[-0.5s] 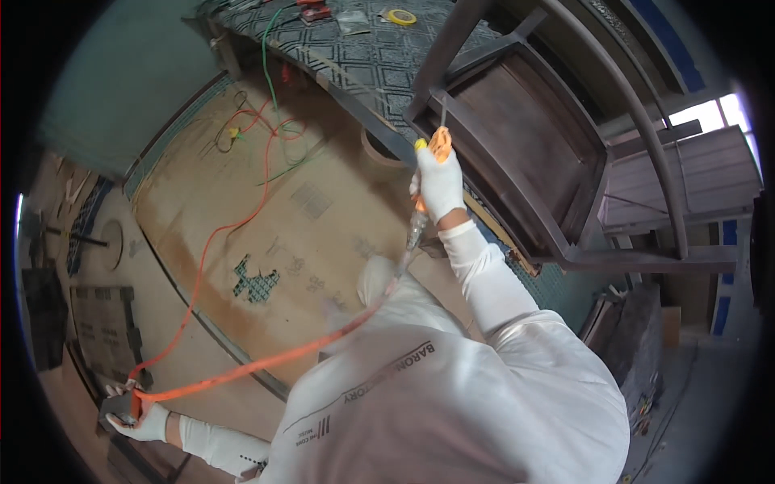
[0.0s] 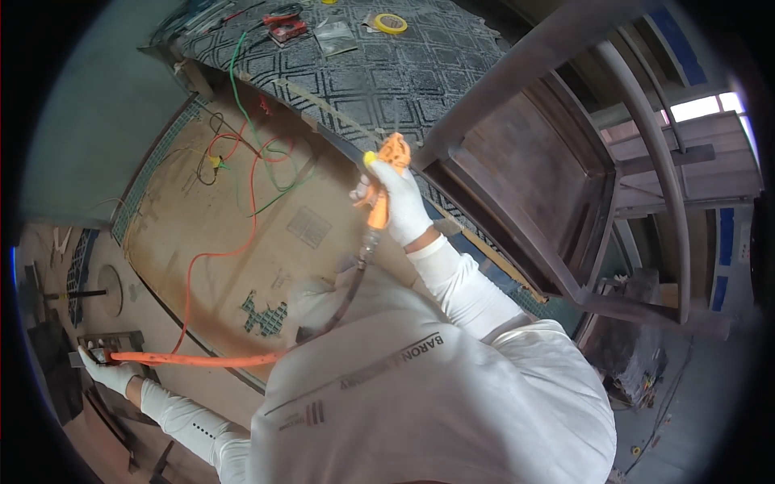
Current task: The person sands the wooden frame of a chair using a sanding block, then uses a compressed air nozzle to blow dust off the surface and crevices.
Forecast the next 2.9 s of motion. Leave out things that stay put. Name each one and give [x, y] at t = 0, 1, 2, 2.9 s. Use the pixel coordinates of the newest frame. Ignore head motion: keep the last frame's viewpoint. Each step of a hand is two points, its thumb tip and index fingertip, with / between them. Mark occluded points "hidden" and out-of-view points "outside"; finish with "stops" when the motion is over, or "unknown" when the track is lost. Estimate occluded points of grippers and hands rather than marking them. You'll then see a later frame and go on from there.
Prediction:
orange air blow gun: [387, 167] [494, 58] [377, 157] [381, 137]
orange air hose: [242, 361] [312, 51] [265, 38] [259, 48]
dark sanding block: [101, 352] [156, 63] outside outside
left hand: [81, 347]/[83, 339] [167, 54]/[159, 60] outside [233, 2]/outside
right hand: [374, 165]/[373, 169] [480, 58]/[493, 67] [367, 149]/[375, 169] [373, 128]/[375, 148]

